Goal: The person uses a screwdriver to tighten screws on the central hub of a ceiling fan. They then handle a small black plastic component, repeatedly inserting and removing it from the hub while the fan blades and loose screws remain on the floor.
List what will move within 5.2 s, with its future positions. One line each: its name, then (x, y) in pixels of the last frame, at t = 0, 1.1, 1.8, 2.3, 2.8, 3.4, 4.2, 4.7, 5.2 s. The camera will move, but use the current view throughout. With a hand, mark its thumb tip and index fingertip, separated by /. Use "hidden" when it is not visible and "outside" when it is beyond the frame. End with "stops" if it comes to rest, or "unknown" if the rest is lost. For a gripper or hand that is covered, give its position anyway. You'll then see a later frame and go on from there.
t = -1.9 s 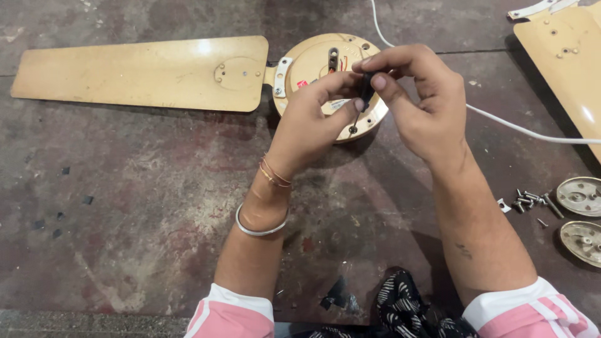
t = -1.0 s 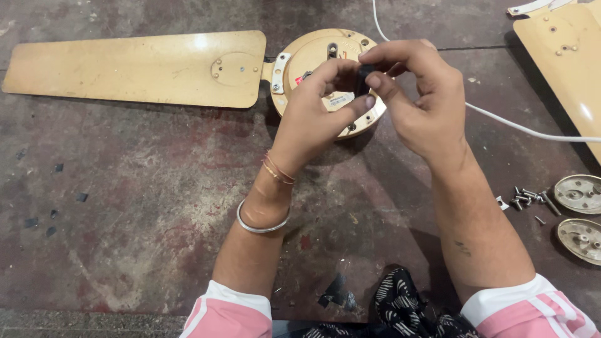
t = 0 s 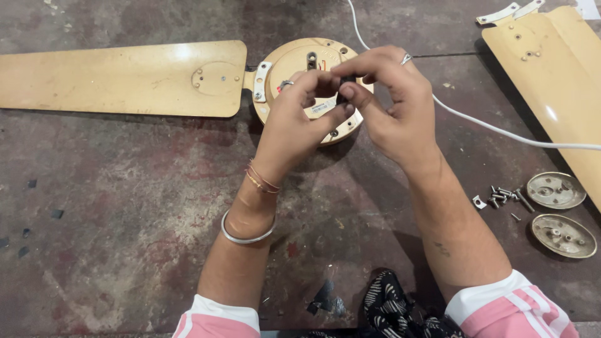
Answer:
left hand: (349, 110)/(340, 85) (348, 114)/(345, 87) (341, 112)/(344, 66) (345, 110)/(341, 64) (346, 112)/(338, 78) (344, 109)/(338, 75) (342, 109)/(339, 81) (345, 113)/(338, 88) (344, 113)/(338, 87)
right hand: (347, 86)/(342, 69) (343, 91)/(344, 75) (355, 86)/(349, 72) (349, 89)/(347, 73) (337, 94)/(335, 78) (335, 96)/(341, 79) (341, 98)/(342, 78) stops

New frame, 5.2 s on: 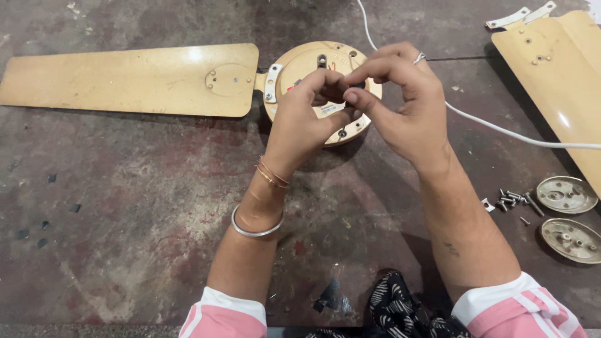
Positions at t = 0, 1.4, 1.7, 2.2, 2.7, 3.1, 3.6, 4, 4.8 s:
left hand: (353, 111)/(348, 85) (359, 116)/(357, 83) (355, 116)/(344, 91) (352, 107)/(346, 81) (352, 111)/(347, 89) (352, 116)/(352, 79) (356, 117)/(353, 80) (354, 111)/(348, 79) (357, 111)/(353, 71)

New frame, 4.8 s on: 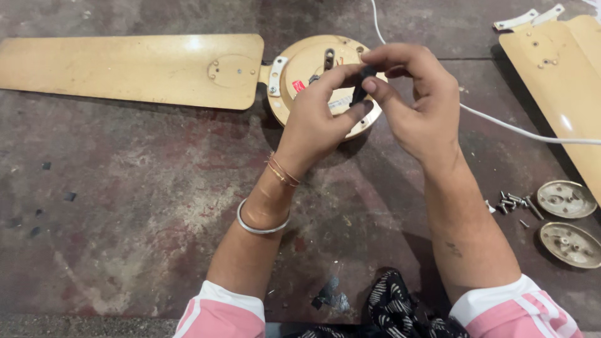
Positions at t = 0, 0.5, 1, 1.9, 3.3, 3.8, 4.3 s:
left hand: (367, 106)/(365, 65) (362, 102)/(364, 69) (370, 104)/(364, 76) (358, 104)/(365, 73) (352, 100)/(358, 66) (368, 106)/(362, 75) (355, 102)/(366, 77)
right hand: (366, 81)/(371, 61) (391, 69)/(380, 63) (357, 78)/(376, 55) (376, 78)/(378, 58) (382, 74)/(376, 62) (366, 85)/(371, 63) (383, 78)/(374, 66)

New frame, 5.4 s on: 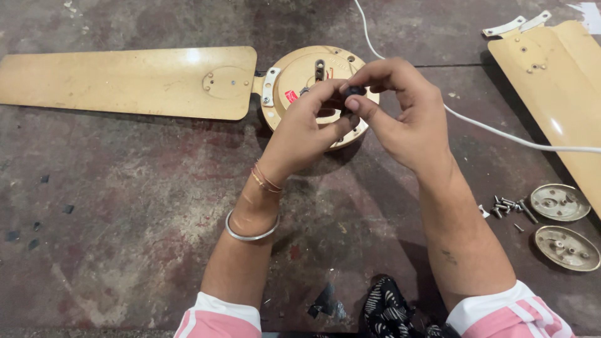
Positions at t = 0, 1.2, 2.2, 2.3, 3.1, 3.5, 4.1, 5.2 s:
left hand: (353, 119)/(355, 90) (350, 120)/(359, 89) (350, 122)/(350, 81) (350, 121)/(349, 81) (351, 116)/(350, 66) (355, 121)/(354, 70) (353, 121)/(354, 70) (353, 119)/(347, 78)
right hand: (349, 100)/(356, 76) (355, 102)/(354, 84) (355, 97)/(351, 81) (355, 97)/(351, 87) (359, 96)/(352, 80) (353, 100)/(351, 84) (350, 99)/(354, 76) (356, 109)/(353, 93)

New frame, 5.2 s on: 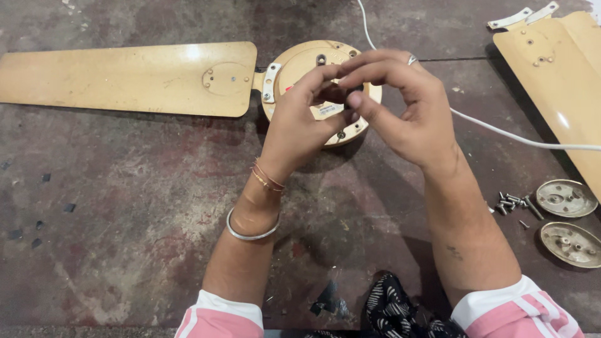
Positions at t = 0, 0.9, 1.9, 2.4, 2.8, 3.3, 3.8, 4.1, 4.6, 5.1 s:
left hand: (353, 114)/(347, 72) (352, 110)/(343, 52) (351, 115)/(345, 56) (352, 113)/(349, 62) (346, 110)/(349, 67) (350, 111)/(350, 71) (354, 116)/(351, 83) (348, 110)/(344, 91) (350, 111)/(344, 77) (349, 114)/(347, 79)
right hand: (355, 103)/(352, 88) (352, 101)/(355, 76) (348, 104)/(352, 84) (351, 102)/(354, 80) (356, 87)/(355, 68) (361, 84)/(361, 65) (346, 94)/(354, 73) (347, 97)/(353, 82) (353, 99)/(354, 79) (350, 96)/(349, 80)

